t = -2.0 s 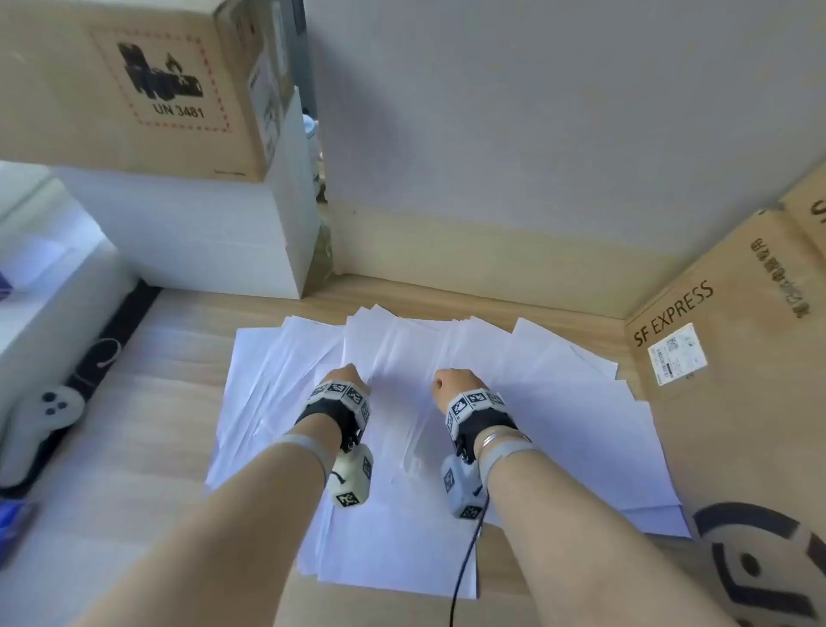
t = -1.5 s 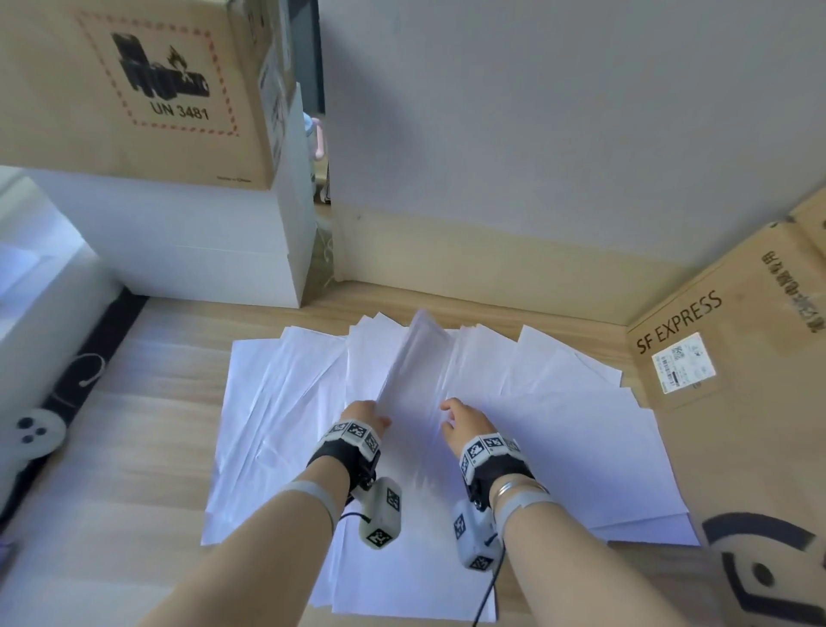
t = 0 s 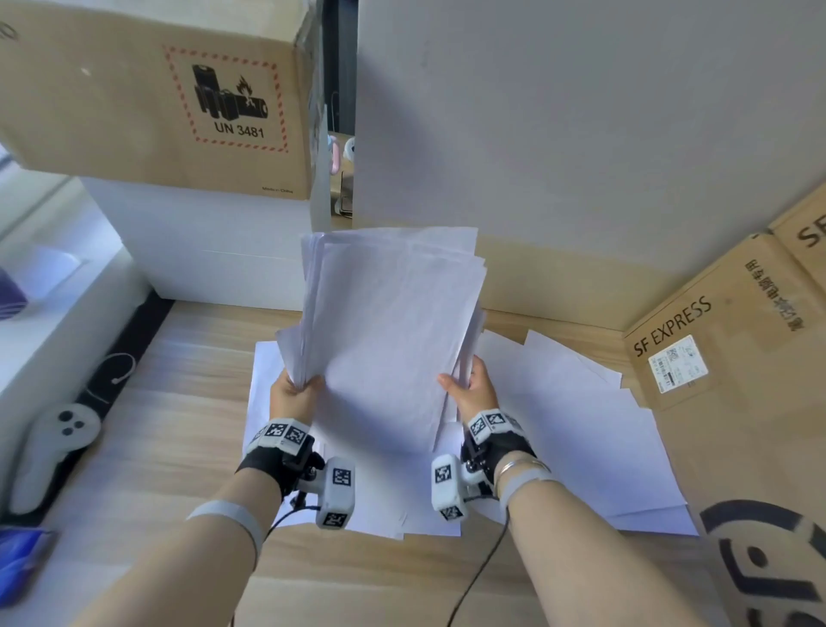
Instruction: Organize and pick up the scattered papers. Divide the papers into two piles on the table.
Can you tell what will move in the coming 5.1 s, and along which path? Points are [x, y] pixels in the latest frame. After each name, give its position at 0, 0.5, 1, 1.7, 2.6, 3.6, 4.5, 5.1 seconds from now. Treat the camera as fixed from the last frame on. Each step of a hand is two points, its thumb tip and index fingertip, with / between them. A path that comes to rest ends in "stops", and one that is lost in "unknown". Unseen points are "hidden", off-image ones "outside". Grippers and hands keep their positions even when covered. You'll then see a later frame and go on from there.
stack of white papers: [385, 346] [408, 327] [387, 346] [372, 335] [300, 386] [304, 397] [337, 404] [291, 395]
left hand: [317, 381]/[319, 382] [340, 328]/[319, 310] [348, 333]/[321, 304] [324, 363]/[319, 355] [254, 422]/[249, 414] [257, 431]/[253, 420] [281, 429]/[288, 418] [244, 437]/[231, 420]
right hand: [439, 374]/[468, 354] [454, 342]/[468, 328] [433, 343]/[441, 332] [415, 362]/[420, 357] [397, 438]/[433, 393] [493, 378]/[492, 382] [397, 394]/[412, 389] [379, 434]/[430, 404]

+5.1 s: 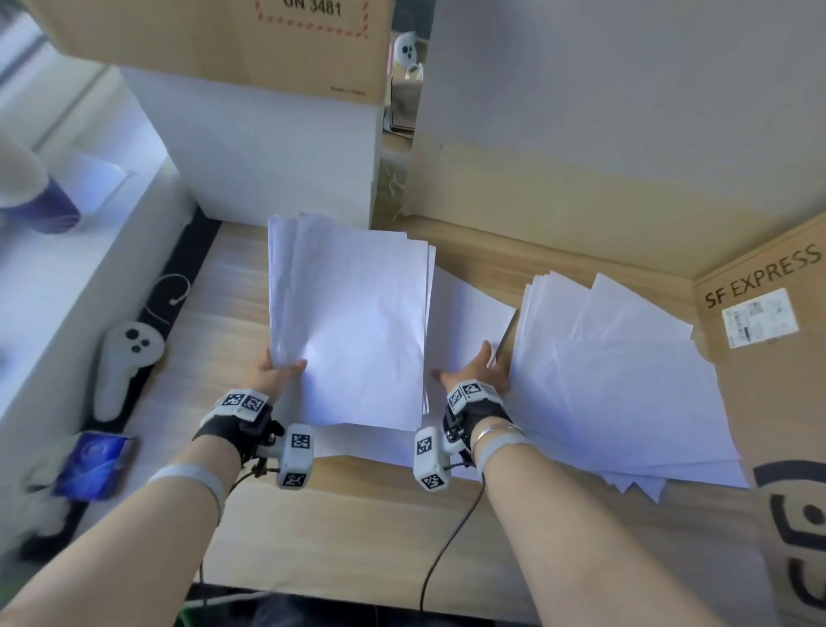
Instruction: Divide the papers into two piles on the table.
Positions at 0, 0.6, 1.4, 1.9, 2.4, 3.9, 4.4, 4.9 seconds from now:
stack of white papers: [348, 326] [338, 330] [345, 340] [420, 351] [438, 345] [432, 345] stops
loose bunch of white sheets: [619, 385] [619, 385] [619, 385] [619, 385] [627, 370] [597, 374] [602, 365] [621, 348]
left hand: [304, 364]/[288, 347] [291, 369]/[283, 353] [310, 371]/[301, 354] [376, 336]/[367, 342] [390, 367]/[387, 349] [385, 366]/[383, 350] stops
right hand: [436, 370]/[487, 343] [492, 366]/[501, 374] [502, 328]/[501, 326] [475, 351]/[493, 325] [545, 385]/[564, 366] [612, 435]/[632, 441] [628, 413]/[632, 410] [626, 396]/[638, 408]

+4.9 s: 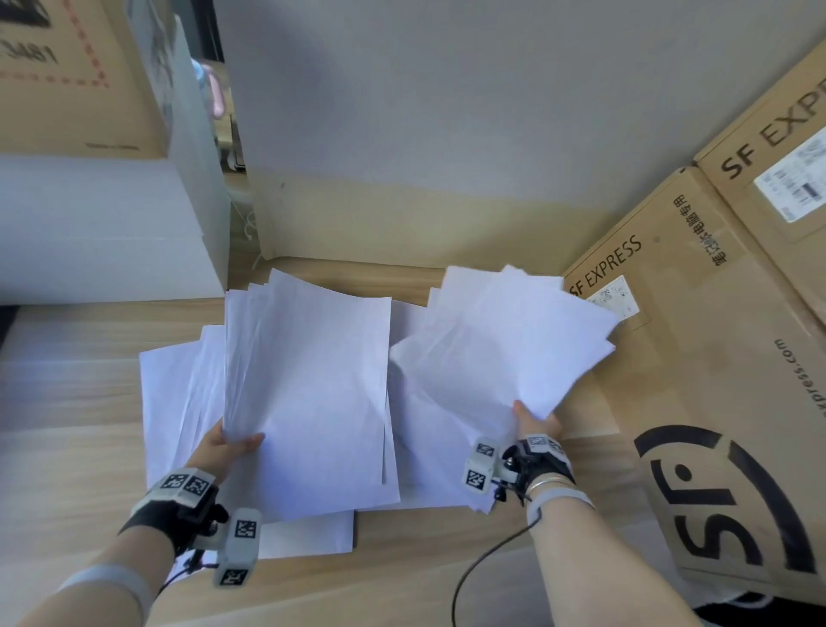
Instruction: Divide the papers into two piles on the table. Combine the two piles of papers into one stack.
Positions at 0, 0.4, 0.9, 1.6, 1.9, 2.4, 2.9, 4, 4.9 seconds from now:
stack of white papers: [310, 398] [334, 397] [330, 395] [356, 297] [349, 334] [348, 313] [349, 324] [429, 330] [442, 341]
loose bunch of white sheets: [497, 365] [391, 382] hidden hidden hidden hidden hidden hidden hidden
loose bunch of white sheets: [185, 407] [185, 407] [185, 407] [185, 407] [185, 407] [185, 407] [185, 407] [271, 444] [259, 440]
left hand: [258, 439]/[255, 420] [270, 443]/[261, 421] [260, 398]/[267, 403] [302, 369]/[287, 360] [314, 340]/[283, 304] [299, 261]/[265, 220] [260, 240]/[252, 217] [265, 453]/[207, 398] [205, 445]/[195, 438]
right hand: [515, 407]/[529, 413] [428, 416]/[436, 412] [389, 429]/[401, 385] [403, 330]/[422, 323] [391, 335]/[404, 320] [426, 248]/[440, 249] [444, 257]/[437, 267] [452, 365]/[459, 361] [464, 377]/[469, 374]

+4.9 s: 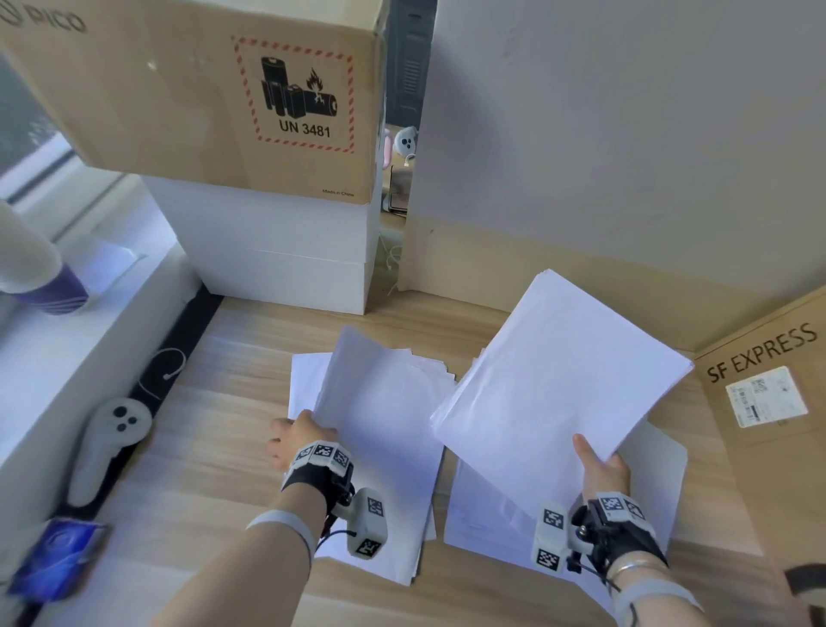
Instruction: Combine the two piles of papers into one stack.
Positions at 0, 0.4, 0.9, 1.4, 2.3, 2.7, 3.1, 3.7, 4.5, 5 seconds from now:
stack of white papers: [555, 394] [553, 401] [589, 410] [482, 392] [474, 362] [462, 402] [415, 414] [402, 403] [388, 405] [390, 412]
loose bunch of white sheets: [374, 446] [383, 446] [407, 372] hidden hidden hidden hidden hidden hidden hidden
loose bunch of white sheets: [568, 504] [568, 504] [568, 504] [568, 504] [568, 504] [568, 504] [607, 461] [611, 434] [564, 427] [553, 442]
left hand: [329, 438]/[322, 430] [337, 433]/[317, 395] [346, 363]/[341, 358] [422, 368]/[403, 357] [432, 372]/[414, 363] [417, 419]/[415, 414] [377, 428]/[367, 420] [366, 418]/[354, 409] [348, 426]/[345, 423] [351, 431]/[350, 429]
right hand: [576, 437]/[580, 435] [579, 448]/[582, 441] [617, 456]/[624, 454] [529, 439]/[519, 424] [506, 390]/[515, 381] [506, 409]/[506, 402] [611, 497]/[672, 503] [620, 459]/[646, 475] [573, 446]/[596, 457] [576, 466]/[596, 445]

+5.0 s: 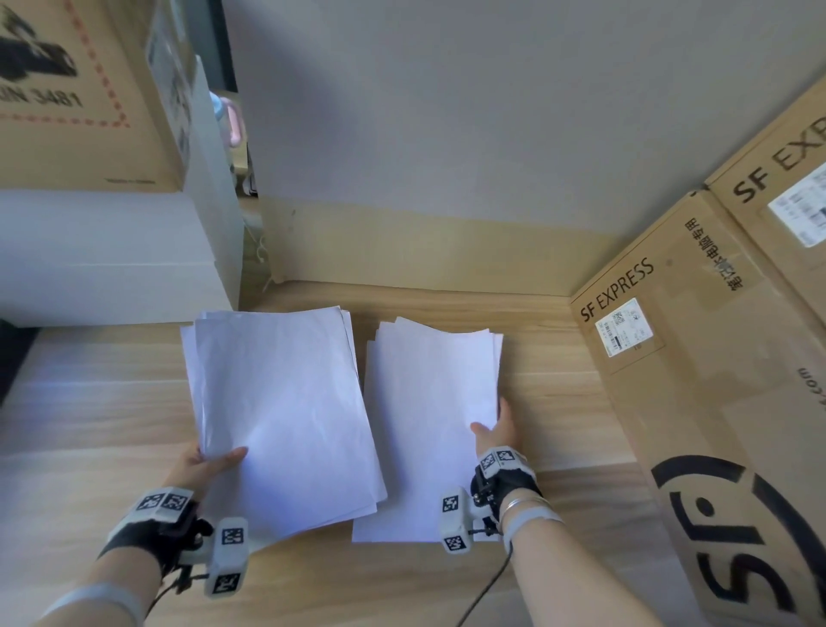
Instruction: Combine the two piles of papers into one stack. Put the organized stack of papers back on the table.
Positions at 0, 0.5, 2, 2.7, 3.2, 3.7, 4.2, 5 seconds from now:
stack of white papers: [284, 420] [286, 421] [279, 417] [339, 413] [315, 418] [290, 420] [301, 422] [366, 375]
loose bunch of white sheets: [430, 427] [406, 378] hidden hidden hidden hidden hidden hidden
thin bunch of white sheets: hidden [420, 526] [442, 412] [354, 409] hidden hidden hidden hidden
single white sheet: hidden hidden [368, 538] [368, 538] [368, 538] [408, 441] [500, 357] hidden
left hand: [241, 452]/[239, 450] [261, 451]/[257, 450] [232, 451]/[226, 443] [264, 452]/[264, 445] [256, 448]/[250, 438] [237, 462]/[234, 453] [247, 462]/[246, 455] [320, 420]/[308, 415]
right hand: [478, 427]/[495, 403] [462, 385]/[462, 376] [488, 433]/[496, 426] [402, 410]/[409, 399] [388, 410]/[395, 396] [427, 458]/[461, 448] [513, 408]/[512, 406] [417, 403]/[430, 384]

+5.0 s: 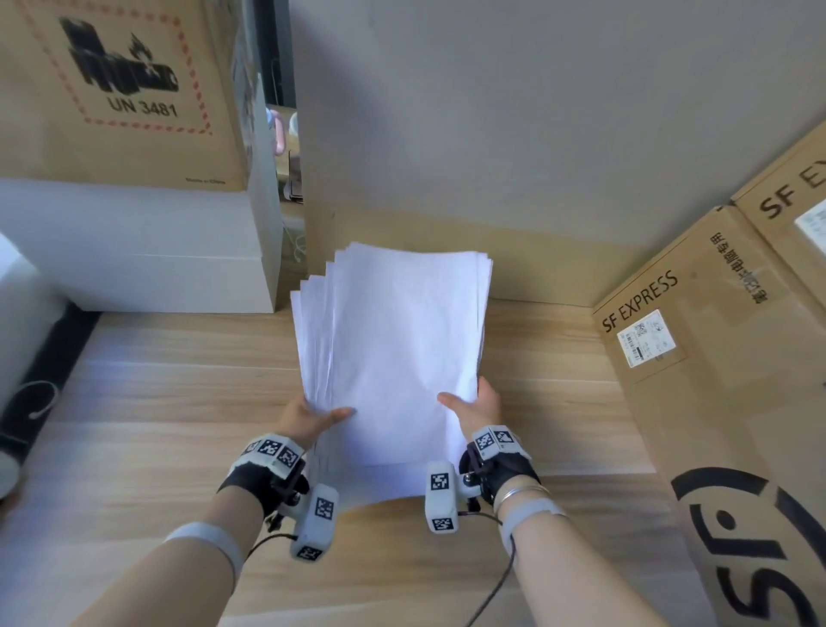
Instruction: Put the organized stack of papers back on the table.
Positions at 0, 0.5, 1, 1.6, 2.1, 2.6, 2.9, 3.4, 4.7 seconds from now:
stack of white papers: [394, 368] [409, 346] [406, 339] [415, 335] [405, 336] [403, 356] [398, 360] [400, 338] [416, 368]
left hand: [350, 408]/[338, 403] [371, 355]/[343, 318] [372, 314]/[338, 273] [329, 253]/[335, 249] [385, 332]/[368, 292] [354, 360]/[353, 332] [349, 367]/[346, 335] [363, 362]/[342, 357] [360, 366]/[360, 363]
right hand: [441, 398]/[454, 382] [447, 360]/[462, 348] [458, 321]/[474, 313] [505, 280]/[498, 294] [444, 318]/[460, 311] [424, 360]/[444, 344] [420, 384]/[435, 360] [428, 373]/[439, 370] [470, 363]/[466, 370]

